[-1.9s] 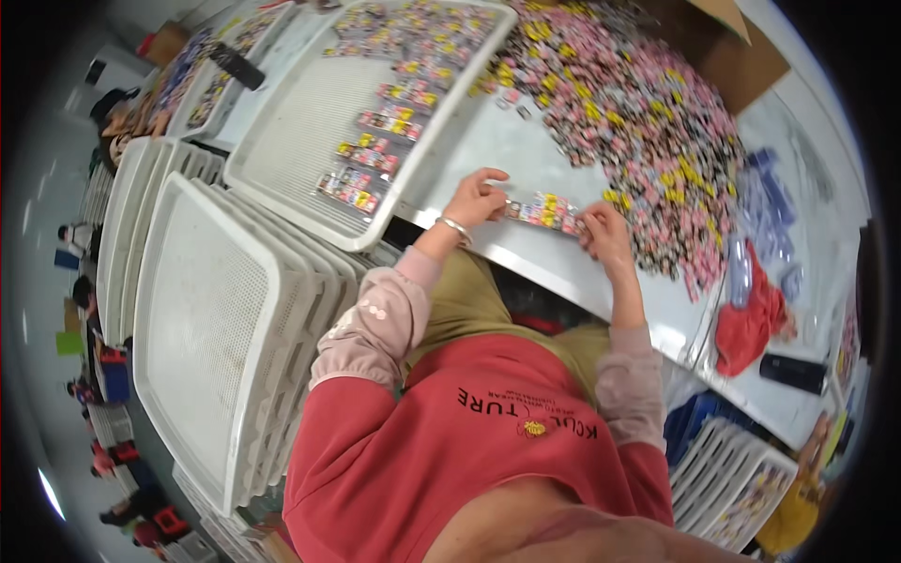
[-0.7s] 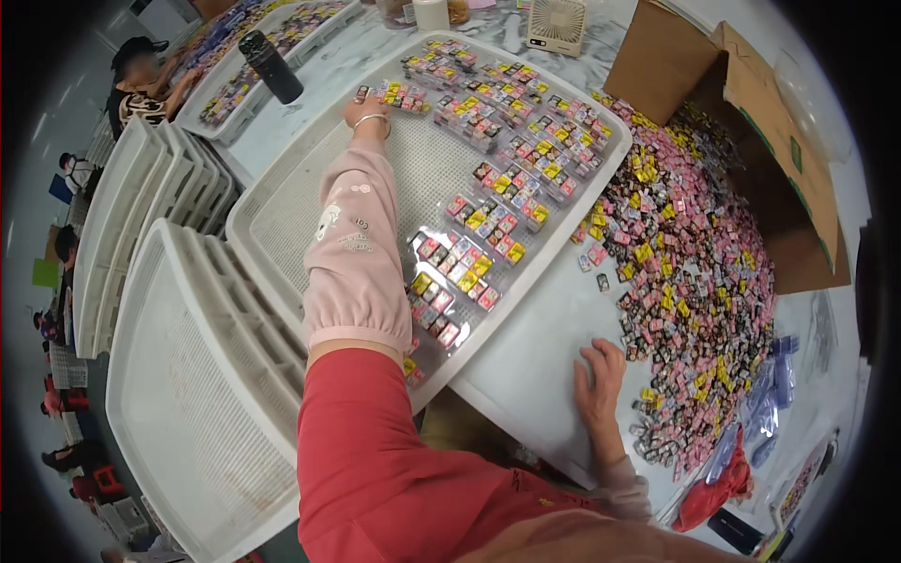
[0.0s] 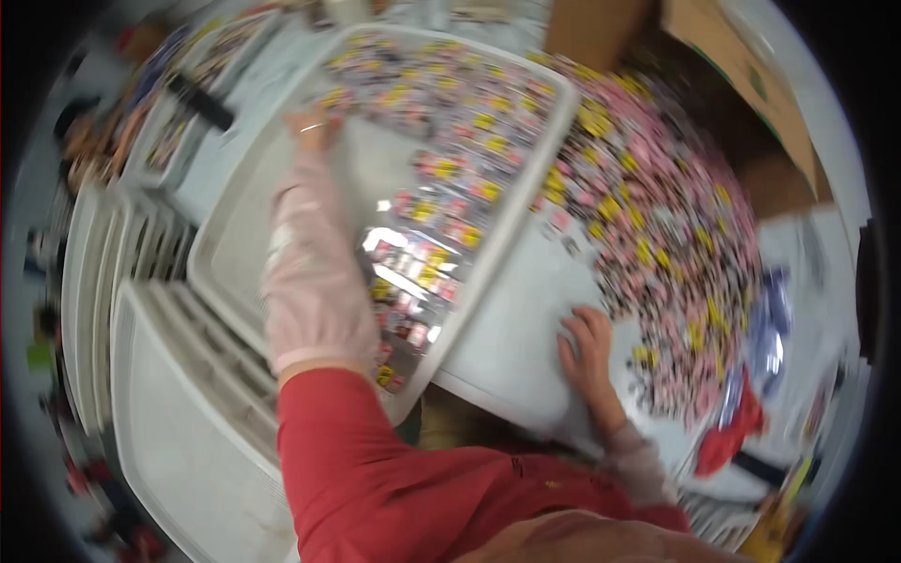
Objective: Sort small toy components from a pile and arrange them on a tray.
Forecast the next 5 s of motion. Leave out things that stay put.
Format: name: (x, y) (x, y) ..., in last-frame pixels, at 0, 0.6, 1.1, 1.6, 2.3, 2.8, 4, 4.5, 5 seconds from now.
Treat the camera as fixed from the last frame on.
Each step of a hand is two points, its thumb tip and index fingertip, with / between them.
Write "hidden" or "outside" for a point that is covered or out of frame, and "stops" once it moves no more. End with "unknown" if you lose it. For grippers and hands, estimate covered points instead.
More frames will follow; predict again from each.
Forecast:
clear plastic blister tray: hidden hidden (728, 354) (655, 324) (550, 336) stops
small black toy piece: hidden hidden hidden hidden hidden (629, 359) (621, 357) (615, 353) (602, 344)
left hand: (317, 110)/(299, 105) (662, 222)/(669, 204) (576, 358)/(578, 344) (564, 369)/(569, 357) (559, 381)/(567, 370) (618, 360)/(618, 350) (615, 346)/(619, 345) (610, 351)/(614, 338) (596, 342)/(598, 333)
right hand: (562, 338)/(566, 321) (673, 331)/(680, 318) (727, 389)/(728, 385) (680, 386)/(683, 373) (628, 377)/(633, 365) (639, 369)/(641, 364) (628, 363)/(633, 352) (626, 362)/(627, 334) (604, 361)/(605, 332)

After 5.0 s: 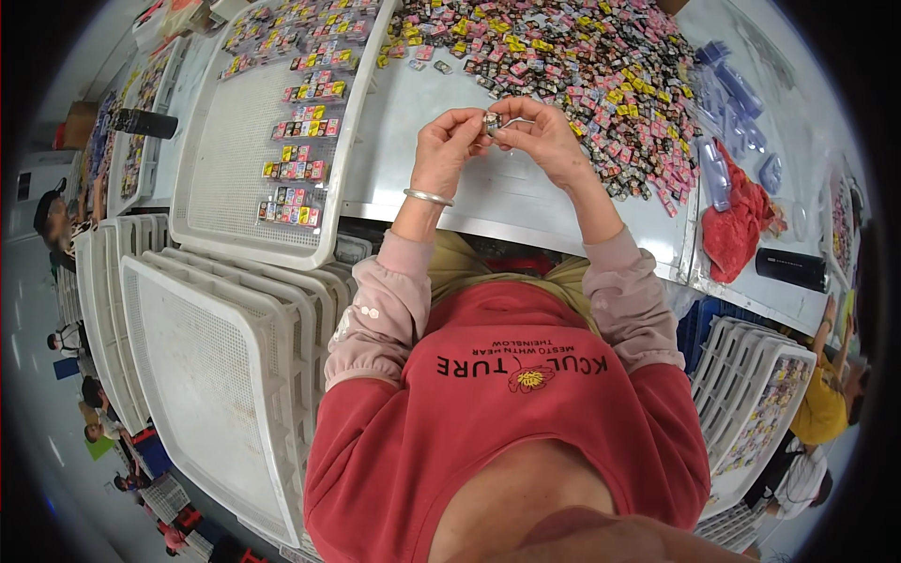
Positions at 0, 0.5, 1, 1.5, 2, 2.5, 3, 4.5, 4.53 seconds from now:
small black toy piece: (490, 122) (492, 118) (476, 108) (469, 117) (475, 131) (471, 164) (465, 160) hidden hidden
left hand: (479, 120)/(484, 116) (479, 118)/(481, 114) (458, 111)/(467, 107) (430, 131)/(426, 119) (464, 166)/(451, 144) (462, 155)/(455, 145) (459, 153)/(455, 151) (464, 185)/(478, 166) (465, 185)/(478, 166)
right hand: (497, 134)/(489, 112) (498, 116)/(494, 109) (475, 118)/(478, 101) (471, 123)/(470, 107) (480, 137)/(477, 122) (484, 167)/(470, 153) (473, 165)/(470, 157) (544, 127)/(539, 111) (545, 127)/(540, 111)

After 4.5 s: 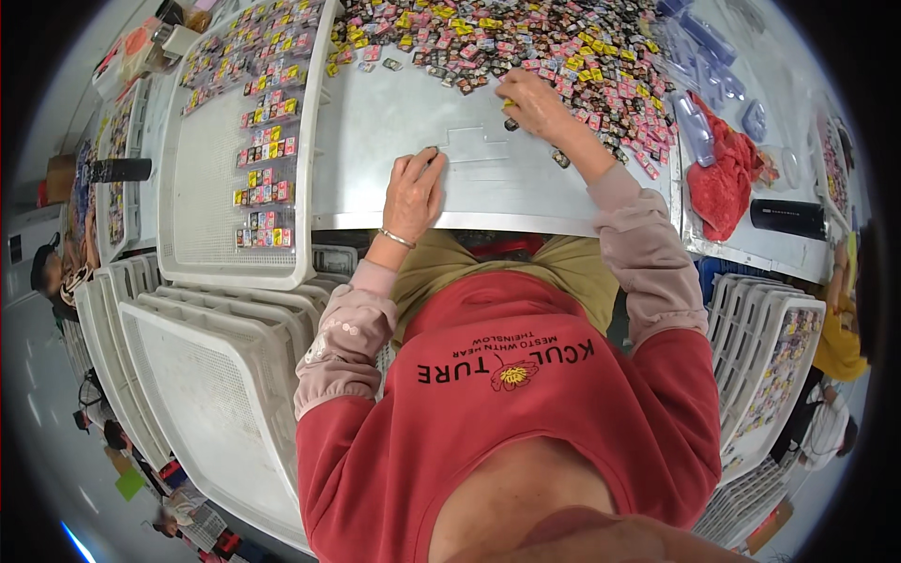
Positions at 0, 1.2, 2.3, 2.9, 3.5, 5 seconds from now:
small yellow toy piece: (508, 103) (441, 151) stops
small pink toy piece: hidden hidden (533, 85) (453, 149) (462, 150) (448, 151)
right hand: (508, 105)/(499, 90) (460, 154)/(456, 152) (540, 96)/(533, 82) (460, 143)/(452, 136) (467, 151)/(462, 145) (562, 98)/(561, 78)

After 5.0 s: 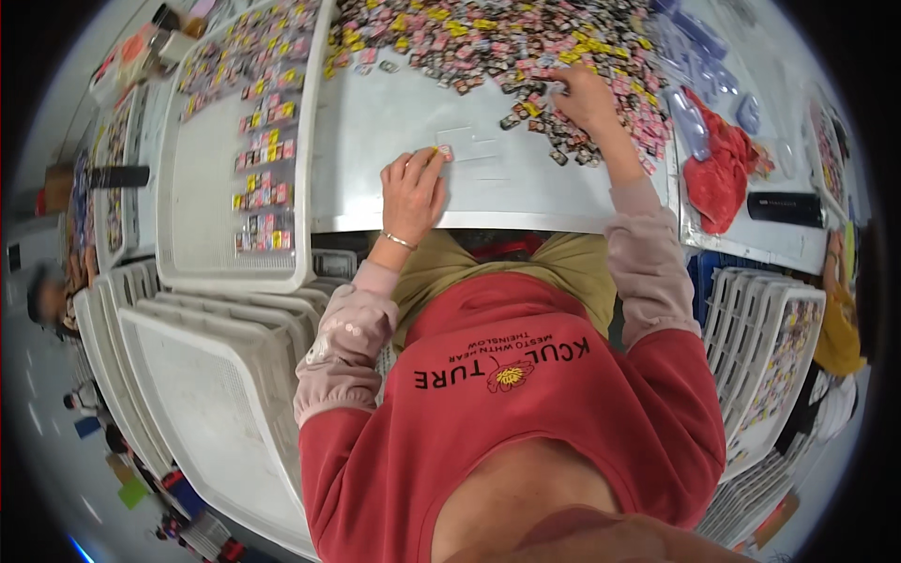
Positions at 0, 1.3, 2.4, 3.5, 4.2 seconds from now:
small pale blue toy piece: (555, 87) (456, 151) hidden hidden hidden
small black toy piece: hidden (545, 113) (468, 152) stops
left hand: (435, 180)/(441, 154) (387, 170)/(378, 145) (456, 186)/(466, 158) stops
right hand: (556, 98)/(554, 78) (544, 117)/(537, 101) (481, 151)/(471, 143) (478, 135)/(483, 130) (483, 137)/(482, 135)

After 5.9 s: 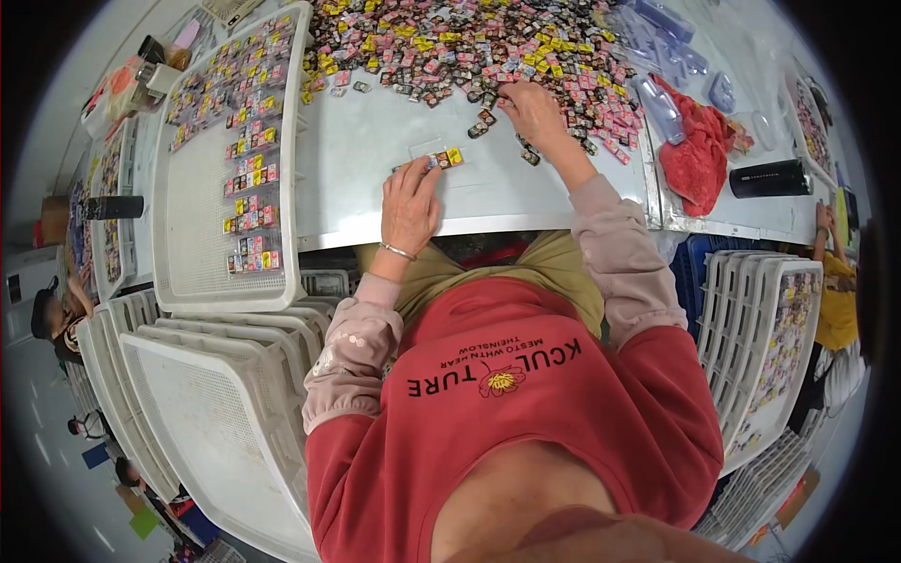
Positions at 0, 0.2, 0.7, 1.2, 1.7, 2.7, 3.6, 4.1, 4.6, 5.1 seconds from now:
clear plastic blister tray: (434, 160) (430, 160) (432, 163) (430, 161) (428, 164) (427, 166) (415, 170) (418, 167) stops
small pink toy piece: hidden (506, 76) (462, 156) stops
small black toy piece: hidden hidden hidden hidden (482, 115) (462, 106) (414, 153) stops
left hand: (428, 195)/(436, 168) (423, 190)/(431, 167) (445, 185)/(456, 165) (445, 187)/(454, 164) (435, 183)/(442, 161) (381, 174)/(385, 156) (421, 189)/(423, 169) stops
right hand: (503, 103)/(506, 93) (512, 98)/(508, 83) (463, 149)/(457, 143) (474, 163)/(460, 153) (485, 112)/(488, 106) (476, 99)/(459, 90) (426, 154)/(428, 154) (426, 164)/(422, 160) (410, 147)/(412, 137) (421, 148)/(418, 146)

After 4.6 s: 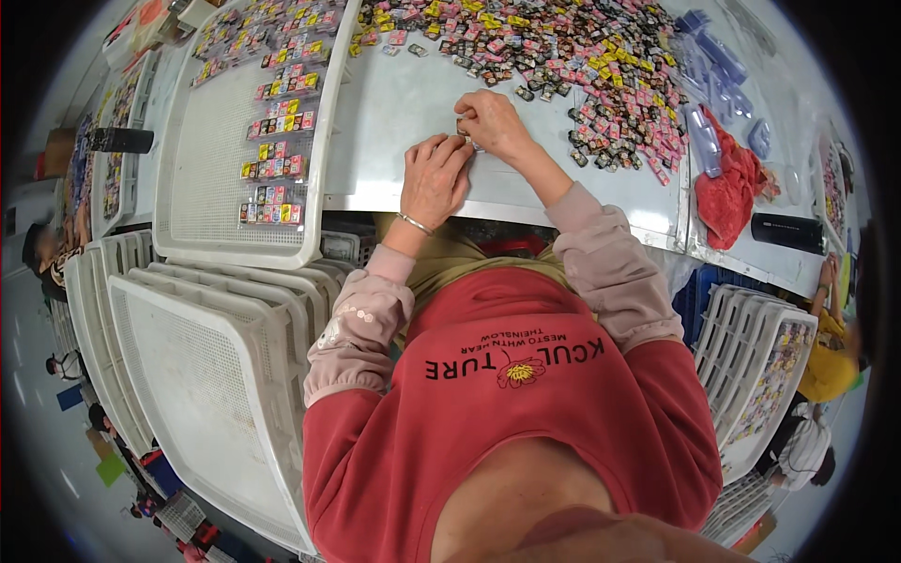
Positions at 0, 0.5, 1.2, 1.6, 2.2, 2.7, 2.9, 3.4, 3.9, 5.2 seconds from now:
small pale blue toy piece: hidden hidden hidden (570, 72) (476, 127) stops
small pink toy piece: hidden hidden hidden hidden hidden hidden hidden hidden (545, 95) (488, 129)
left hand: (464, 167)/(471, 147) (464, 168)/(471, 147) (455, 171)/(466, 146) (456, 145)/(455, 122) (464, 148)/(467, 125) (464, 148)/(464, 123) (485, 167)/(487, 128) (481, 166)/(481, 124) (430, 134)/(429, 115) (489, 171)/(492, 139)
right hand: (459, 121)/(462, 112) (470, 125)/(467, 123) (583, 69)/(579, 52) (567, 77)/(570, 69) (483, 116)/(482, 116) (506, 99)/(498, 93) (580, 69)/(577, 62) (574, 86)/(574, 72) (555, 94)/(545, 81) (499, 127)/(494, 124)

